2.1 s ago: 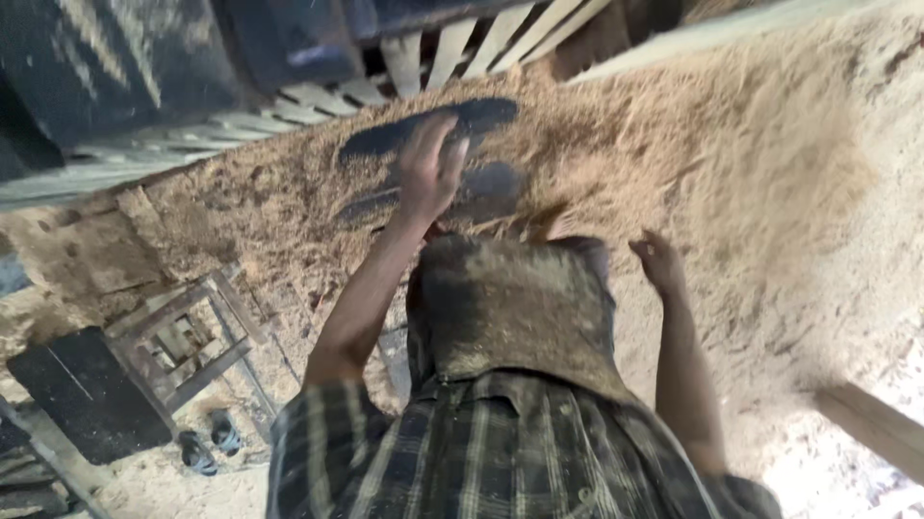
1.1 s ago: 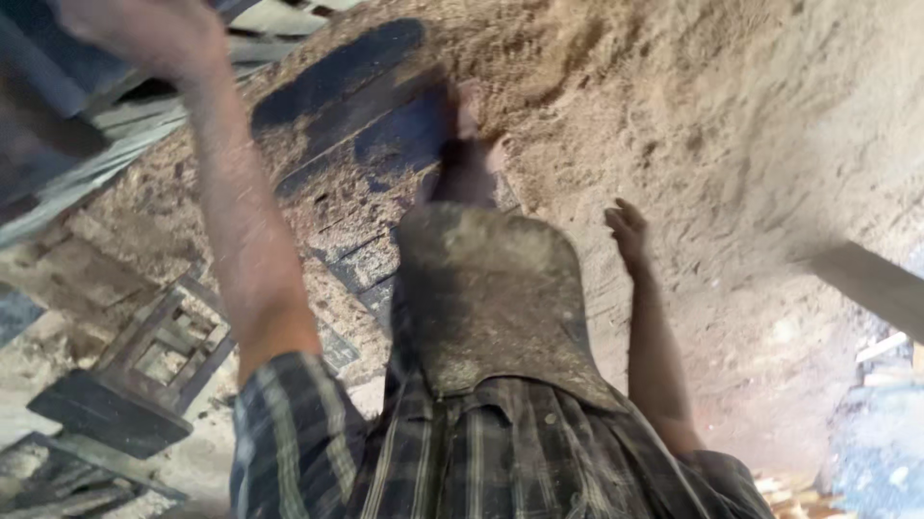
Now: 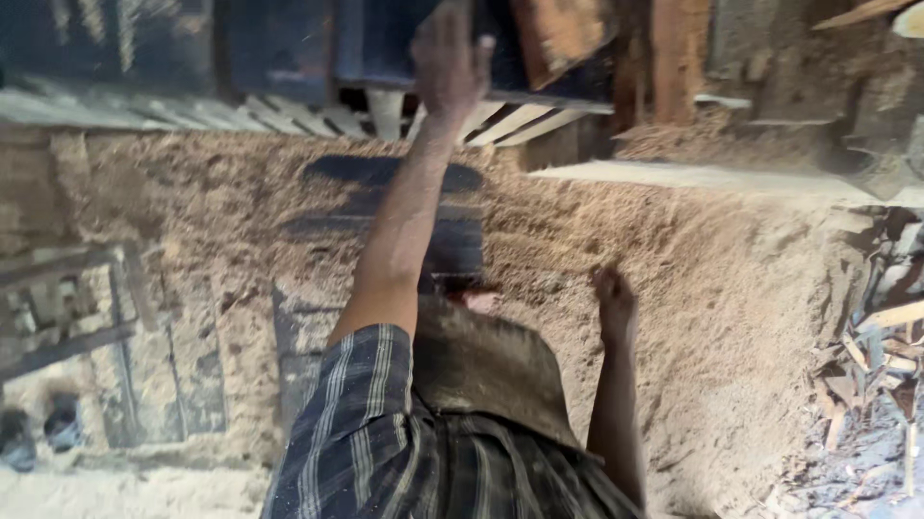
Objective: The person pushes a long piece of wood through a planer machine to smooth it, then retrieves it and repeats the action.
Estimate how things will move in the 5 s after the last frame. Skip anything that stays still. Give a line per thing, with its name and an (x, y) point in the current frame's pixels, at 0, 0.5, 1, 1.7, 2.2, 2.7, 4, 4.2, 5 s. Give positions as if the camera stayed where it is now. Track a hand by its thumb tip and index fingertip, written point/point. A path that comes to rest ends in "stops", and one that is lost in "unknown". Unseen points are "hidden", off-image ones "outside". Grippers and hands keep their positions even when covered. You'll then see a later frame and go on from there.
wavy-edged orange wood slab: (560, 32) (560, 32) (560, 32) (560, 32) (560, 32) (560, 32) outside outside (395, 49)
left hand: (488, 39)/(463, 3) (322, 298)/(311, 281) (295, 252)/(289, 238) (257, 317)/(244, 309) (341, 343)/(331, 337) (309, 309)/(300, 303) (397, 202)/(402, 192) (494, 149)/(457, 96) (404, 289)/(383, 261)
right hand: (601, 275)/(607, 269) (607, 59)/(683, 6) (633, 56)/(671, 10) (634, 51)/(686, 14) unknown

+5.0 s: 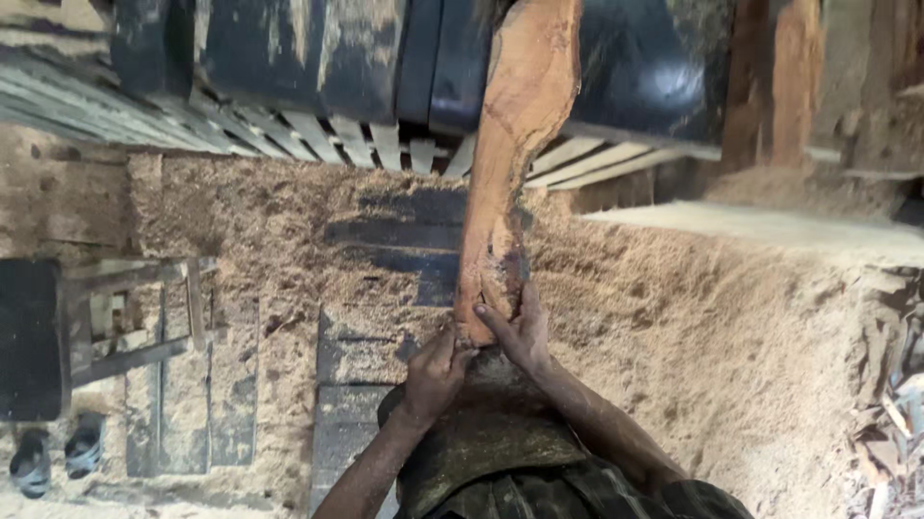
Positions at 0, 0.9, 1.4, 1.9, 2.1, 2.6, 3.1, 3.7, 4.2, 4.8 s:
wavy-edged orange wood slab: (513, 137) (586, 71) (549, 201) outside outside outside outside stops
narrow reddish plank with dark knot: (780, 79) (780, 79) (780, 79) (780, 79) (780, 79) (780, 79) (780, 79) (602, 210) (500, 162) (496, 41)
left hand: (473, 347)/(454, 318) (483, 248)/(474, 230) (496, 392)/(482, 358) (497, 203)/(483, 185) (509, 62)/(479, 30) (491, 12)/outside (524, 87)/(486, 45) (535, 399)/(504, 344) (474, 375)/(453, 333) (467, 249)/(433, 217)
right hand: (483, 306)/(504, 278) (503, 236)/(515, 226) (506, 392)/(518, 382) (519, 189)/(527, 184) (532, 53)/(539, 57) (555, 22)/(545, 40) (749, 37)/(783, 18) (516, 308)/(584, 251) (454, 276)/(513, 208) (463, 147)/(516, 96)

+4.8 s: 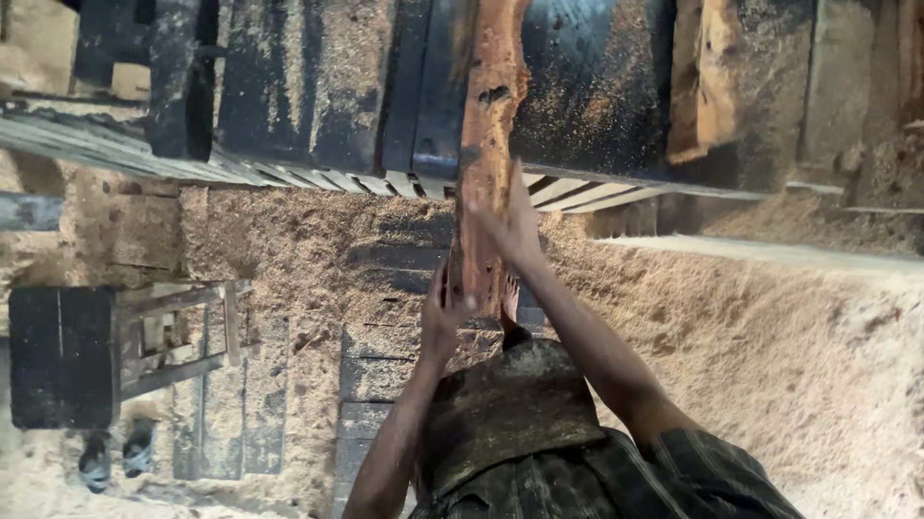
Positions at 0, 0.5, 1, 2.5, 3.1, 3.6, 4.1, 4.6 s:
wavy-edged orange wood slab: (707, 72) (707, 72) (733, 88) (458, 106) outside (696, 11) stops
narrow reddish plank with dark knot: (491, 123) (502, 66) (509, 51) (509, 51) (509, 51) (680, 181) (509, 285) (453, 208)
left hand: (475, 300)/(447, 267) (472, 238)/(462, 226) (484, 217)/(464, 170) (446, 311)/(447, 290) (446, 119)/(432, 88) (537, 317)/(523, 279) (480, 490)/(476, 431) (443, 400)/(429, 359)
right hand: (469, 209)/(519, 160) (487, 220)/(522, 187) (659, 115)/(724, 61) (442, 272)/(494, 215) (549, 5)/outside (624, 200)/(646, 186) (455, 420)/(511, 365) (411, 320)/(458, 251)

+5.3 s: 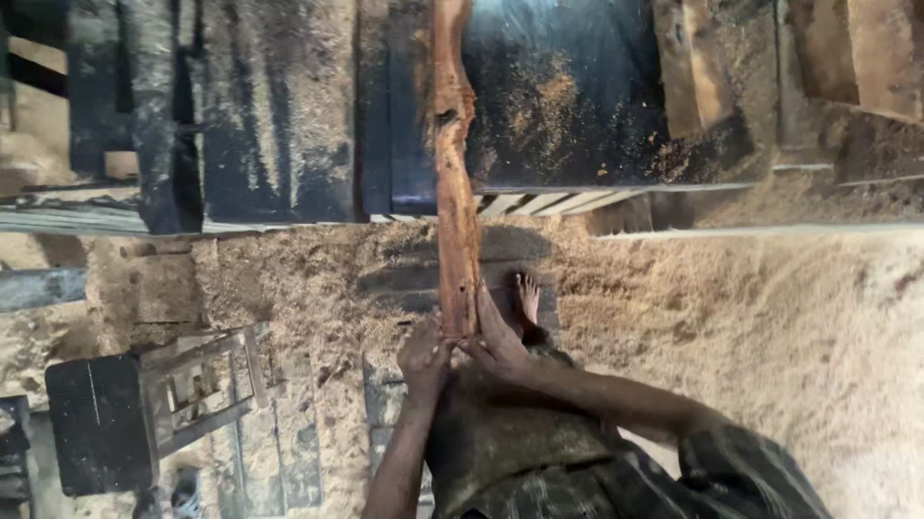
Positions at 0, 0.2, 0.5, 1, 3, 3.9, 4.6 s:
wavy-edged orange wood slab: (693, 65) (693, 65) (693, 65) (655, 173) (449, 102) (449, 102) hidden
narrow reddish plank with dark knot: (453, 151) (458, 121) (469, 71) hidden hidden hidden hidden
long brown bark-edged plank: (873, 55) (873, 55) (873, 55) hidden hidden (552, 293) (384, 232)
left hand: (455, 333)/(445, 308) (453, 294)/(445, 279) (458, 168)/(453, 159) (565, 328)/(530, 267) (484, 336)/(455, 307) (529, 389)/(524, 346) (442, 313)/(420, 273)
right hand: (458, 339)/(481, 279) (458, 305)/(469, 260) (473, 169)/(497, 102) (648, 196)/(630, 170) unknown

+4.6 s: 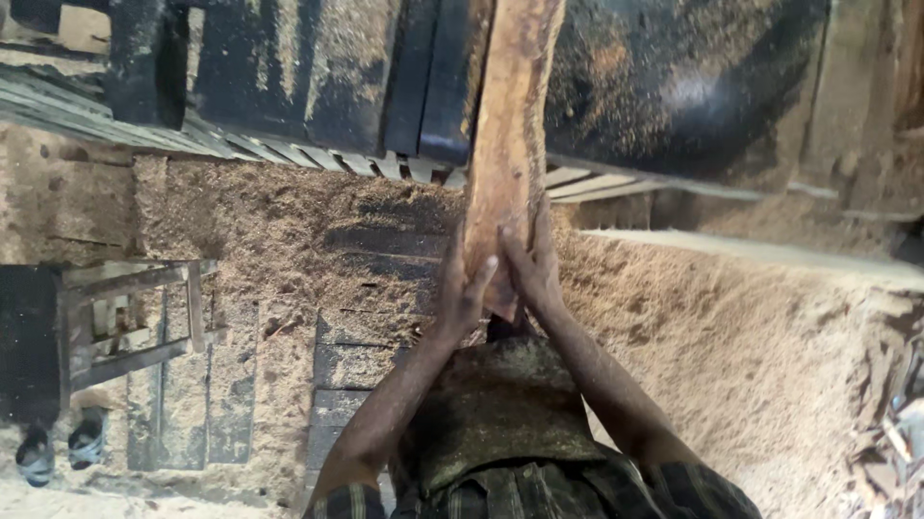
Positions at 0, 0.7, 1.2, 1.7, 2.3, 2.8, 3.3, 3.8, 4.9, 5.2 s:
long brown bark-edged plank: (511, 137) outside outside outside outside outside outside (724, 79) (500, 148) (508, 119)
pale cream log: hidden hidden hidden hidden (514, 155) (513, 45) outside (521, 25) stops
left hand: (494, 257)/(465, 216) (515, 93)/(473, 56) (474, 130)/(428, 93) (547, 186)/(496, 115) (533, 337)/(525, 290) (524, 180)/(496, 148) (514, 104)/(513, 94) (526, 123)/(504, 91) (482, 337)/(497, 332) (488, 297)/(502, 290)
right hand: (511, 232)/(548, 203) (555, 81)/(576, 64) outside unknown

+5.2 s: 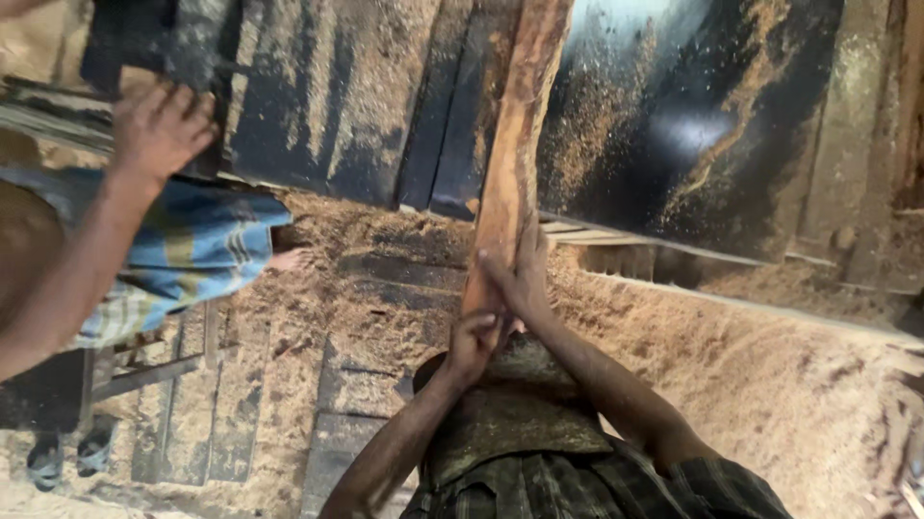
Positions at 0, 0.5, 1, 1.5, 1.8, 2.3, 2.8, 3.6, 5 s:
long brown bark-edged plank: (515, 151) (528, 108) outside (521, 17) (521, 17) (521, 17) (521, 17) (512, 223) (512, 15)
pale cream log: (531, 69) (531, 69) (531, 69) (681, 56) (556, 177) (519, 112) (515, 19) hidden (713, 51)
left hand: (488, 318)/(502, 312) (508, 293)/(494, 257) (518, 103)/(497, 84) (541, 249)/(517, 212) (530, 334)/(510, 280) (491, 259)/(475, 222) (498, 94)/(474, 55) (494, 390)/(486, 345) (489, 91)/(489, 93)
right hand: (483, 256)/(537, 213) (510, 227)/(532, 203) (539, 27)/(529, 18) (640, 119)/(690, 96) (504, 320)/(561, 268) (494, 223)/(530, 189) (535, 13)/(547, 3) (485, 315)/(530, 268) (508, 50)/(535, 31)

